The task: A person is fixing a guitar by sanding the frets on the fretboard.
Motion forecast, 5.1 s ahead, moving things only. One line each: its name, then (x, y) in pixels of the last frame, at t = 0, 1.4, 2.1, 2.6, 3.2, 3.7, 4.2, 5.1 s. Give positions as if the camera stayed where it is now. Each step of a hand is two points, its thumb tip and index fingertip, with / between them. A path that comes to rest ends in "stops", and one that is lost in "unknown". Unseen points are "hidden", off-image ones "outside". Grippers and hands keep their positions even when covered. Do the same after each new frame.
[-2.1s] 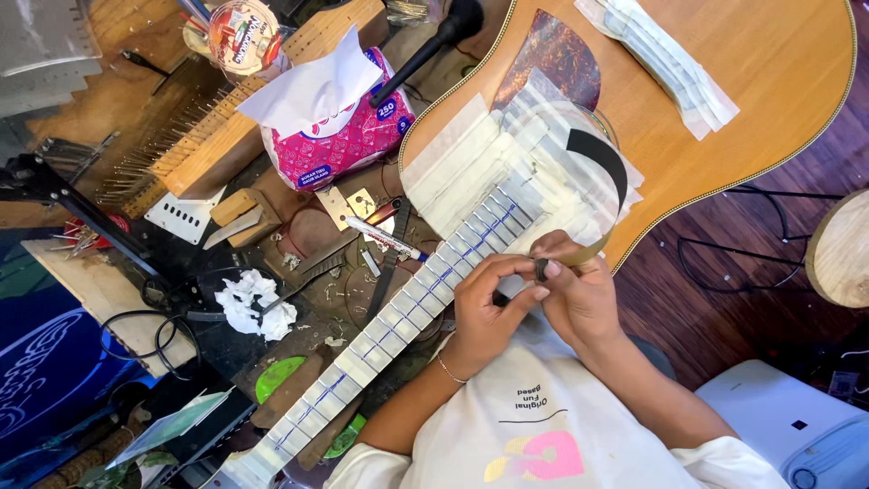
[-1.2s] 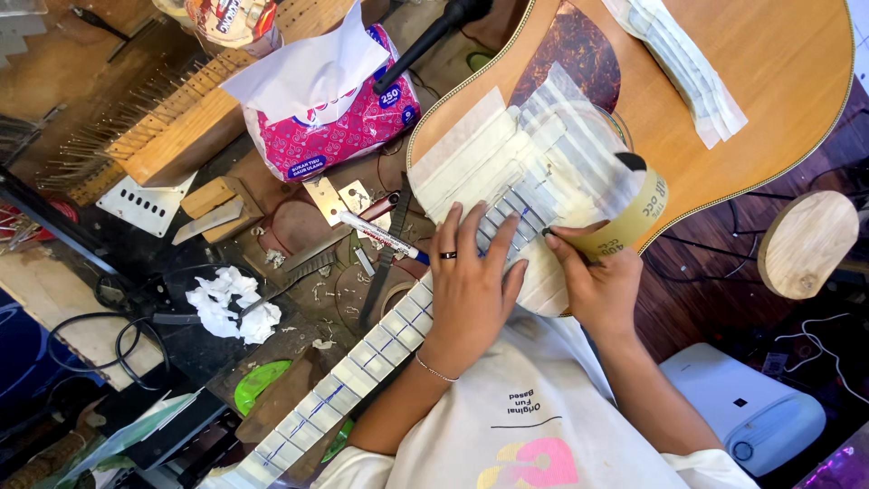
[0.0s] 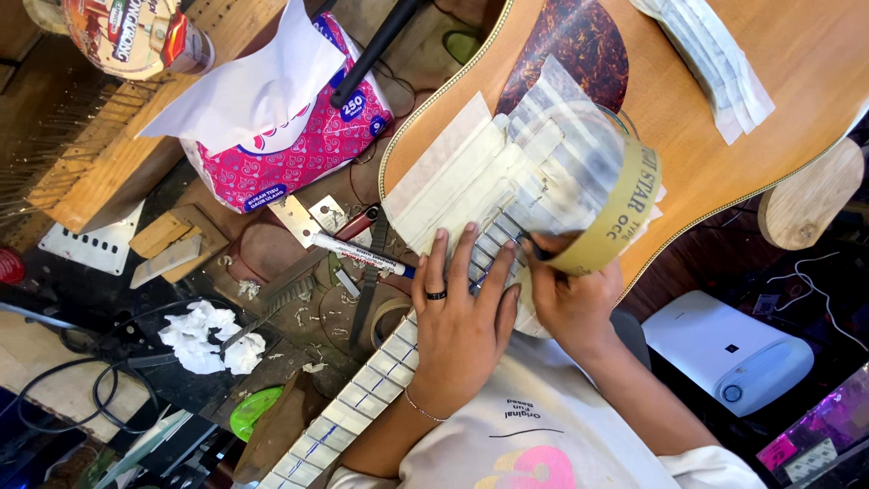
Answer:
curled yellow-backed sandpaper strip: (625, 215) (591, 206) (531, 142) (577, 195) (542, 156) (538, 158) (560, 188) (609, 215)
right hand: (528, 243)/(535, 242) (540, 254)/(551, 254) (495, 210)/(511, 216) (510, 224)/(517, 221) (506, 212)/(517, 217) (507, 217)/(519, 223) (509, 220)/(518, 216) (546, 262)/(555, 261)

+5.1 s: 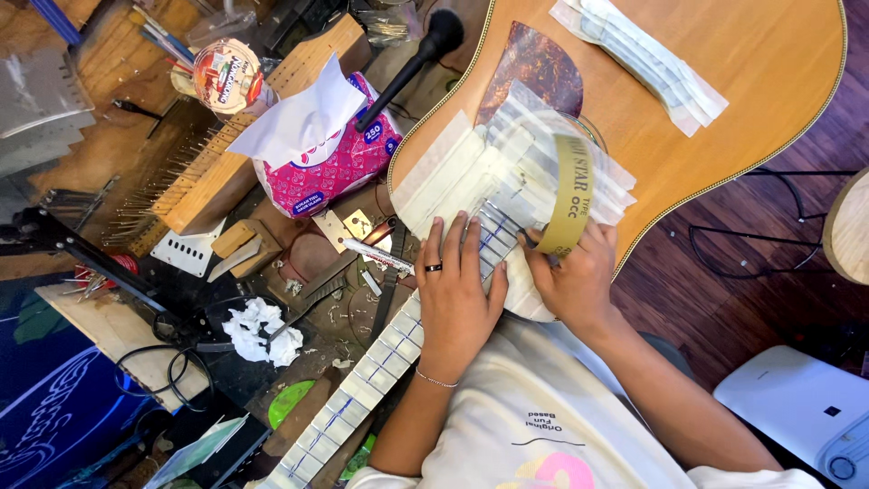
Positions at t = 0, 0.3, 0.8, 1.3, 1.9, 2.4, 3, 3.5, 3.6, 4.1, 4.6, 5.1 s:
curled yellow-backed sandpaper strip: (572, 194) (517, 149) (519, 153) (542, 184) (519, 154) (552, 187) (534, 173) (544, 178) (507, 152) (477, 199) (273, 399) outside
left hand: (502, 265)/(477, 220) (500, 267)/(473, 220) (500, 267)/(475, 219) (502, 268)/(478, 222) (499, 268)/(474, 221) (499, 264)/(472, 220) (497, 266)/(472, 220) (498, 263)/(471, 219) (495, 266)/(470, 220) (422, 281)/(414, 252) (326, 464)/(305, 461) outside
right hand: (524, 239)/(531, 238) (489, 203)/(500, 208) (487, 200)/(496, 205) (496, 213)/(509, 213) (486, 203)/(496, 202) (490, 215)/(503, 210) (489, 209)/(497, 206) (487, 208)/(503, 203) (483, 202)/(493, 201) (423, 268)/(425, 261) (309, 478)/(302, 473) outside

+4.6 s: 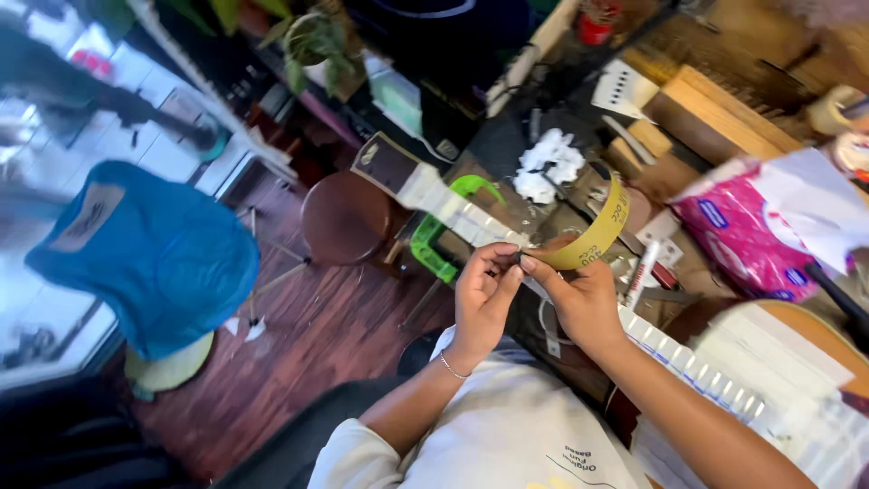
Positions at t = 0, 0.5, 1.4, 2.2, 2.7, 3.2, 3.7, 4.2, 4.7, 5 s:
curled yellow-backed sandpaper strip: (604, 228) (468, 263) (456, 279) (447, 275) (471, 253) (574, 217) (868, 322) outside outside outside
left hand: (516, 268)/(512, 247) (417, 325)/(409, 310) (408, 338)/(401, 330) (398, 337)/(391, 329) (423, 315)/(411, 298) (509, 257)/(488, 218) (712, 340)/(721, 275) (764, 413)/(780, 389) (742, 439)/(754, 408) (723, 396)/(748, 373)
right hand: (526, 261)/(527, 254) (415, 319)/(411, 311) (406, 333)/(402, 329) (401, 330)/(396, 328) (415, 307)/(413, 303) (512, 244)/(514, 236) (722, 326)/(720, 314) (743, 424)/(748, 417) (720, 443)/(722, 434) (736, 464)/(750, 472)

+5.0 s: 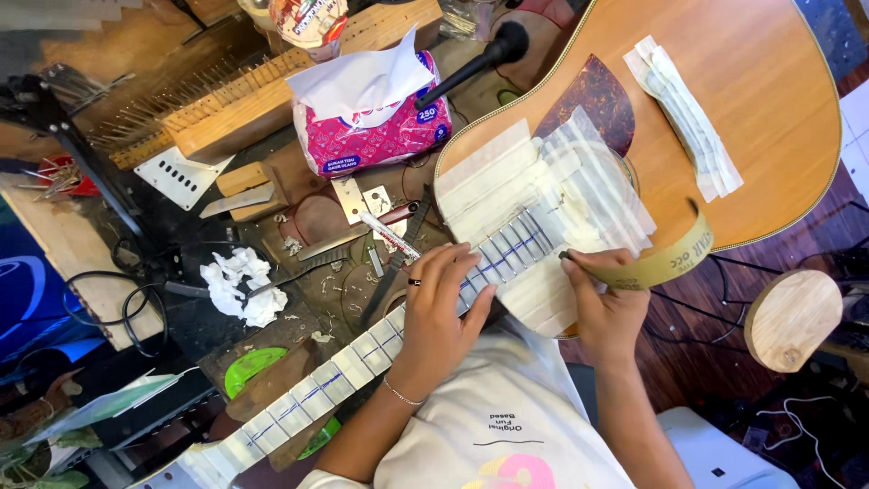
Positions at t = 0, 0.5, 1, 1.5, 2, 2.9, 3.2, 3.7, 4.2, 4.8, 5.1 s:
curled yellow-backed sandpaper strip: (668, 261) (638, 243) (635, 248) (660, 248) (655, 239) (636, 218) (570, 182) (564, 181) (561, 187) (554, 178) (589, 218)
left hand: (494, 284)/(478, 256) (495, 275)/(488, 252) (496, 268)/(490, 247) (498, 269)/(492, 246) (497, 268)/(490, 246) (496, 270)/(490, 249) (497, 272)/(490, 249) (499, 275)/(493, 252) stops
right hand: (564, 263)/(572, 258) (559, 253)/(565, 251) (552, 241)/(560, 246) (559, 246)/(562, 244) (557, 247)/(562, 247) (554, 244)/(562, 240) (535, 214)/(536, 214) (533, 214)/(536, 216) (533, 222)/(539, 224) (542, 227)/(550, 230) (548, 240)/(558, 238)

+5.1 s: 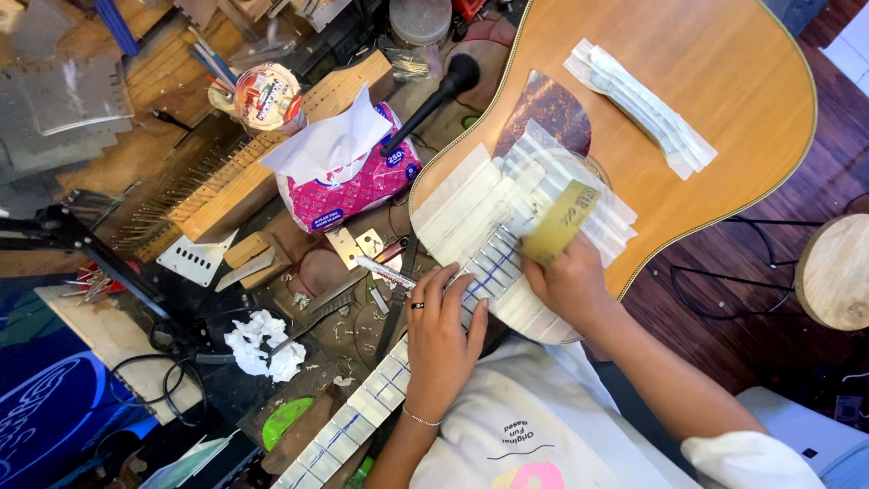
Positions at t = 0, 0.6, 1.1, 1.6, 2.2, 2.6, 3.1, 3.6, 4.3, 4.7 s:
curled yellow-backed sandpaper strip: (561, 221) (531, 193) (519, 193) (528, 197) (509, 194) (520, 198) (526, 194) (521, 193) (561, 213) (514, 196)
right hand: (527, 250)/(535, 246) (498, 225)/(509, 226) (500, 224)/(510, 228) (498, 228)/(507, 226) (507, 234)/(515, 232) (495, 228)/(505, 228) (500, 226)/(509, 226) (496, 225)/(505, 224) (531, 260)/(537, 259) (516, 246)/(522, 243)

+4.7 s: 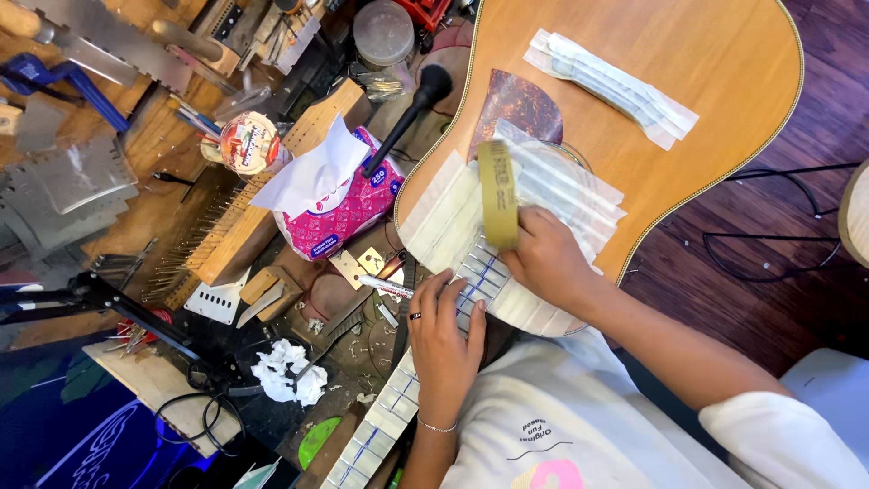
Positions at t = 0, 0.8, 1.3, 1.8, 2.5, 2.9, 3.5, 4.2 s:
curled yellow-backed sandpaper strip: (497, 194) (546, 207) (542, 213) (552, 207) (494, 196) (487, 191) (493, 193) (586, 225)
right hand: (507, 243)/(512, 239) (517, 255)/(524, 257) (517, 248)/(520, 246) (517, 249)/(523, 248) (508, 241)/(519, 244) (493, 231)/(498, 230) (508, 239)/(510, 238) (534, 265)/(535, 246)

